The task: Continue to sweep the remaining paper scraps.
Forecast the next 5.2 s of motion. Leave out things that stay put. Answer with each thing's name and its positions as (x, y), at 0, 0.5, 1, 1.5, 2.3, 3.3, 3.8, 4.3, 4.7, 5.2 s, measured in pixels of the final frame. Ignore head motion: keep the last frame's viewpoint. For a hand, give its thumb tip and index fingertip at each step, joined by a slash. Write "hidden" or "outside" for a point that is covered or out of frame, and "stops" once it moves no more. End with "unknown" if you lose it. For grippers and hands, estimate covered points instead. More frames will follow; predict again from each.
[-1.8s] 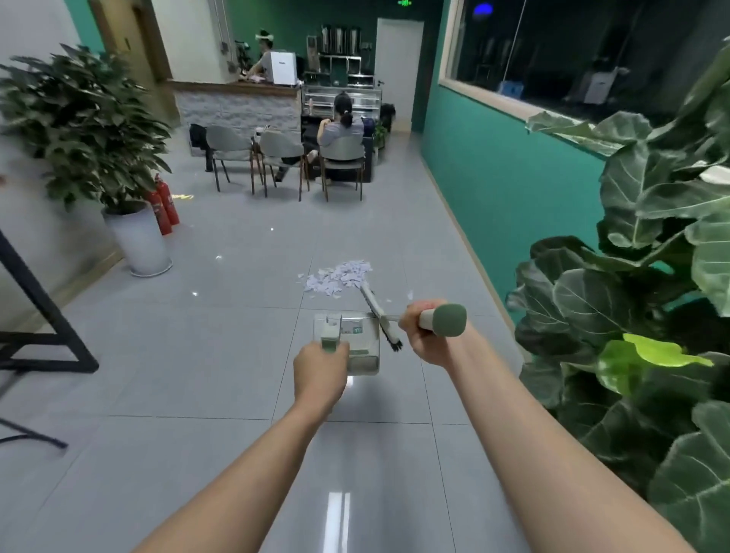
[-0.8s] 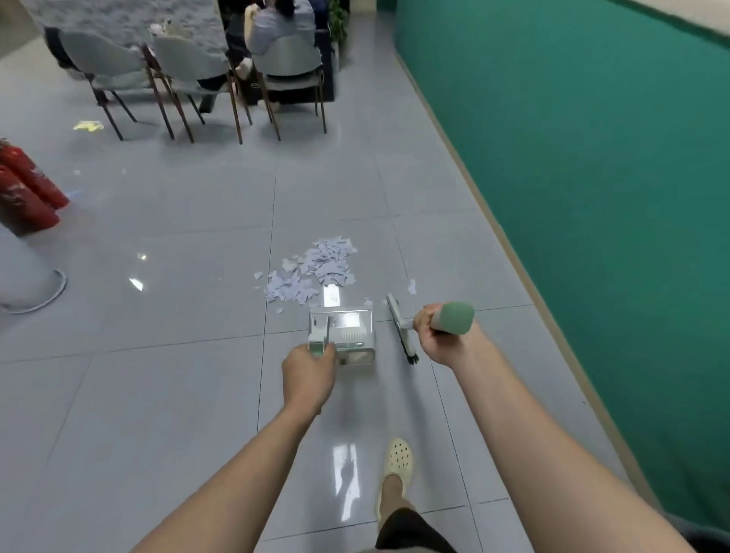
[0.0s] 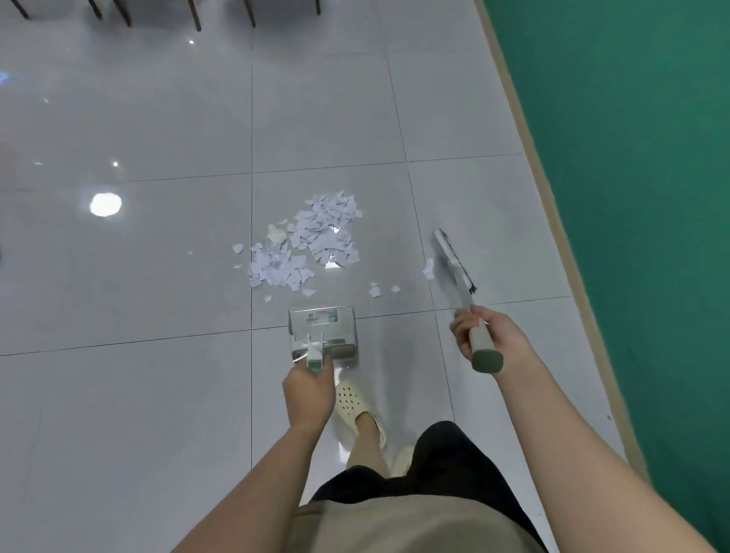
green and white broom: (467, 299) (440, 288) (348, 264) (348, 233) (353, 238) (228, 302) (282, 229) (235, 178) (142, 203) (134, 210)
long-handled dustpan: (322, 333) (312, 301) (307, 287) (309, 290) (302, 301) (231, 345) (220, 329) (192, 275) (116, 263) (67, 262)
pile of white paper scraps: (307, 239) (307, 239) (307, 239) (307, 239) (307, 239) (307, 239) (278, 177) (317, 227) stops
left hand: (327, 352)/(326, 379) (298, 304)/(296, 335) (292, 301)/(284, 331) (297, 301)/(290, 328) (294, 308)/(286, 330) (212, 396)/(220, 433) (197, 376)/(223, 407) (164, 316)/(194, 346) (74, 308)/(105, 337) (36, 296)/(50, 328)
right hand: (468, 308)/(469, 313) (438, 313)/(432, 317) (334, 287)/(331, 281) (346, 260)/(349, 254) (363, 258)/(370, 253) (251, 303)/(256, 303) (303, 237)/(306, 232) (239, 210)/(238, 197) (150, 213)/(159, 208) (157, 221)/(159, 221)

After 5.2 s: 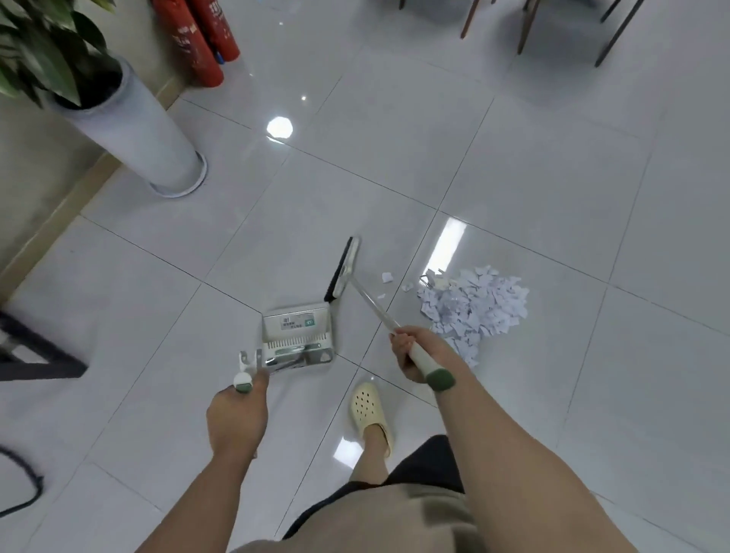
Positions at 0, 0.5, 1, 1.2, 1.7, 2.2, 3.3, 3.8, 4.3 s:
green and white broom: (376, 308) (454, 326) (547, 362) (567, 356) (620, 337) (575, 335) (500, 382) (536, 409) (553, 424)
long-handled dustpan: (298, 337) (355, 321) (401, 332) (414, 327) (470, 307) (488, 291) (476, 300) (475, 311) (468, 318)
pile of white paper scraps: (472, 306) (485, 301) (525, 311) (529, 309) (540, 301) (525, 293) (500, 313) (505, 317) (501, 327)
left hand: (262, 369)/(259, 410) (317, 320)/(302, 354) (375, 326)/(351, 353) (391, 320)/(362, 340) (449, 294)/(421, 297) (477, 266)/(451, 270) (472, 270)/(446, 278) (463, 284)/(434, 293) (440, 291)/(405, 294)
right hand: (391, 332)/(395, 336) (466, 360)/(463, 367) (584, 403)/(555, 407) (599, 393)/(587, 413) (615, 373)/(610, 392) (586, 375)/(578, 390) (505, 434)/(494, 467) (544, 469)/(530, 499) (541, 465)/(528, 485)

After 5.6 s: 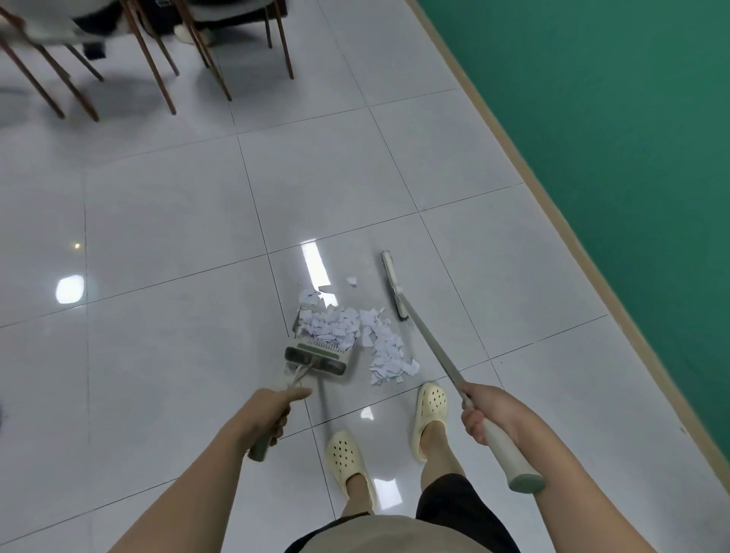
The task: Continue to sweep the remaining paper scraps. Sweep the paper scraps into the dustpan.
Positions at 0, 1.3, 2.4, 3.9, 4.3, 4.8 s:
green and white broom: (439, 353) (453, 376) (507, 323) (712, 544) outside outside
long-handled dustpan: (321, 351) (361, 362) (381, 304) (712, 430) outside outside
pile of white paper scraps: (346, 330) (363, 339) (380, 278) (726, 406) outside outside
left hand: (311, 392)/(285, 414) (366, 531)/(361, 537) (399, 475)/(396, 482) (603, 538)/(606, 544) outside outside
right hand: (455, 388)/(469, 405) (487, 418)/(485, 424) (526, 360)/(535, 371) outside outside outside

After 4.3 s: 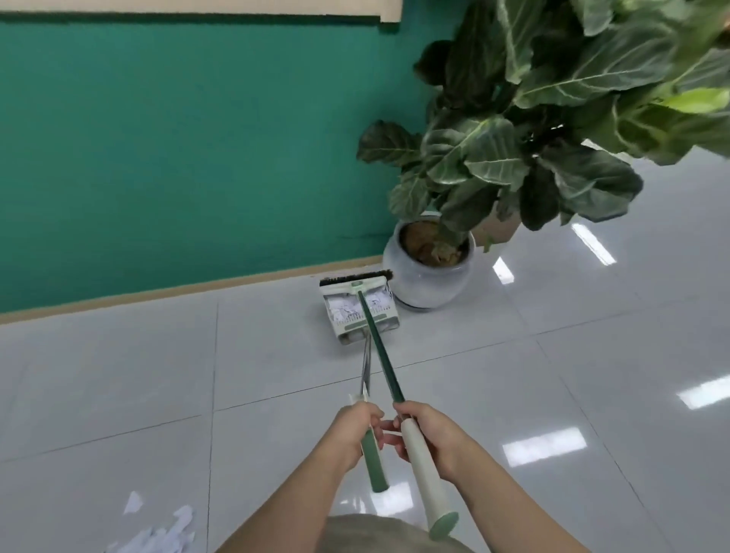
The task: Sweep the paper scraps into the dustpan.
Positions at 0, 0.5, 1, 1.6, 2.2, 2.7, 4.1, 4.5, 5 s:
green and white broom: (387, 368) (615, 373) outside outside outside outside outside outside outside
long-handled dustpan: (363, 320) (618, 341) outside outside outside outside outside outside outside
pile of white paper scraps: (358, 306) (626, 326) outside outside outside outside outside outside outside
left hand: (379, 421)/(379, 424) (582, 410)/(599, 413) (715, 349)/outside outside outside outside outside outside outside
right hand: (391, 411)/(393, 427) (596, 394)/(584, 401) outside outside outside outside outside outside outside

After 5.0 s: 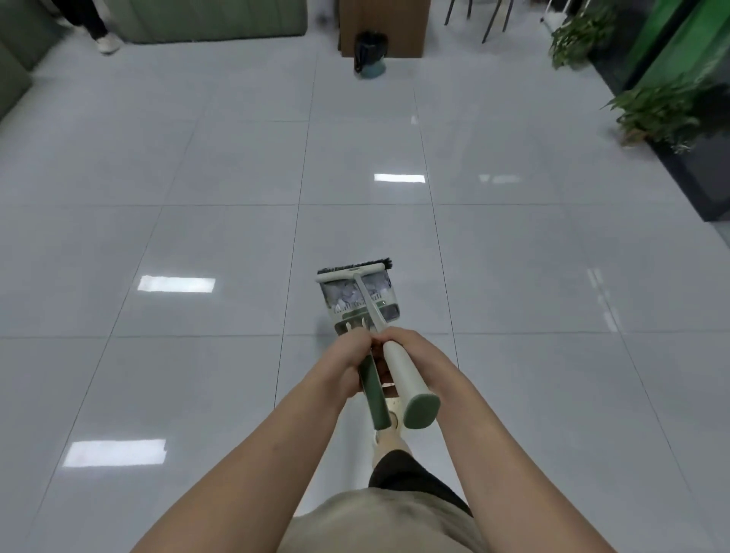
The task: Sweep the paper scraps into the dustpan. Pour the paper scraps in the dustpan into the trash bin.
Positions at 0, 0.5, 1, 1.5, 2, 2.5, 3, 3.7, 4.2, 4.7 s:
green and white broom: (378, 319) (380, 99) outside outside outside outside outside outside outside outside
long-handled dustpan: (360, 309) (367, 97) (362, 4) outside outside outside outside outside outside outside
pile of white paper scraps: (357, 294) (362, 88) outside outside outside outside outside outside outside outside
left hand: (377, 346)/(390, 351) (380, 122)/(389, 122) (369, 24)/(377, 18) outside outside outside outside outside outside outside
right hand: (370, 339)/(364, 351) (375, 106)/(370, 120) (367, 9)/(368, 8) outside outside outside outside outside outside outside

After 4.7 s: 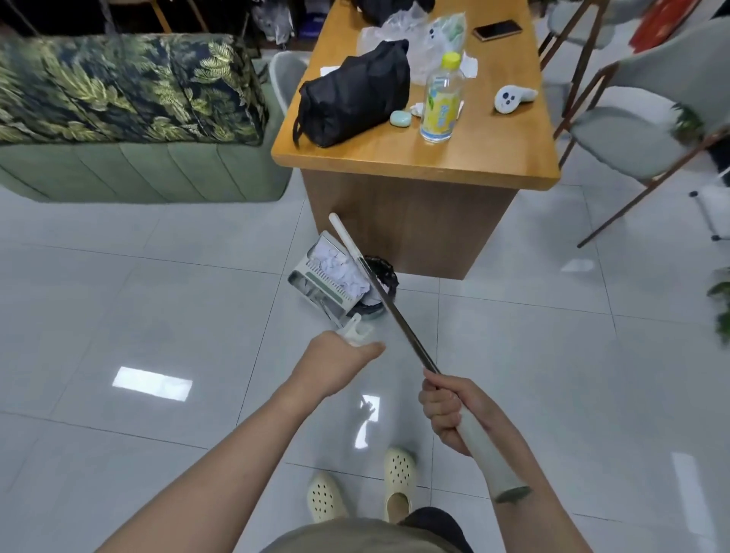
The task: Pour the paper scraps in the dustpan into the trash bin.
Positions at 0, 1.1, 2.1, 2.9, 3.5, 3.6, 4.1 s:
green and white broom: (413, 340) (470, 361) (481, 374) (479, 368) (477, 373) (477, 373) (468, 367)
long-handled dustpan: (325, 285) (365, 275) (370, 275) (366, 270) (369, 267) (368, 266) (363, 268)
pile of white paper scraps: (339, 268) (386, 273) (390, 283) (395, 296) (396, 305) stops
left hand: (380, 342)/(354, 356) (400, 330)/(410, 315) (421, 361)/(422, 346) (399, 354)/(402, 339) (386, 354)/(387, 343) (378, 355)/(382, 343) (349, 349)/(359, 336)
right hand: (425, 378)/(443, 387) (478, 412)/(499, 410) (491, 429)/(511, 426) (490, 428)/(509, 425) (486, 432)/(507, 430) (485, 430)/(506, 428) (478, 428)/(500, 425)

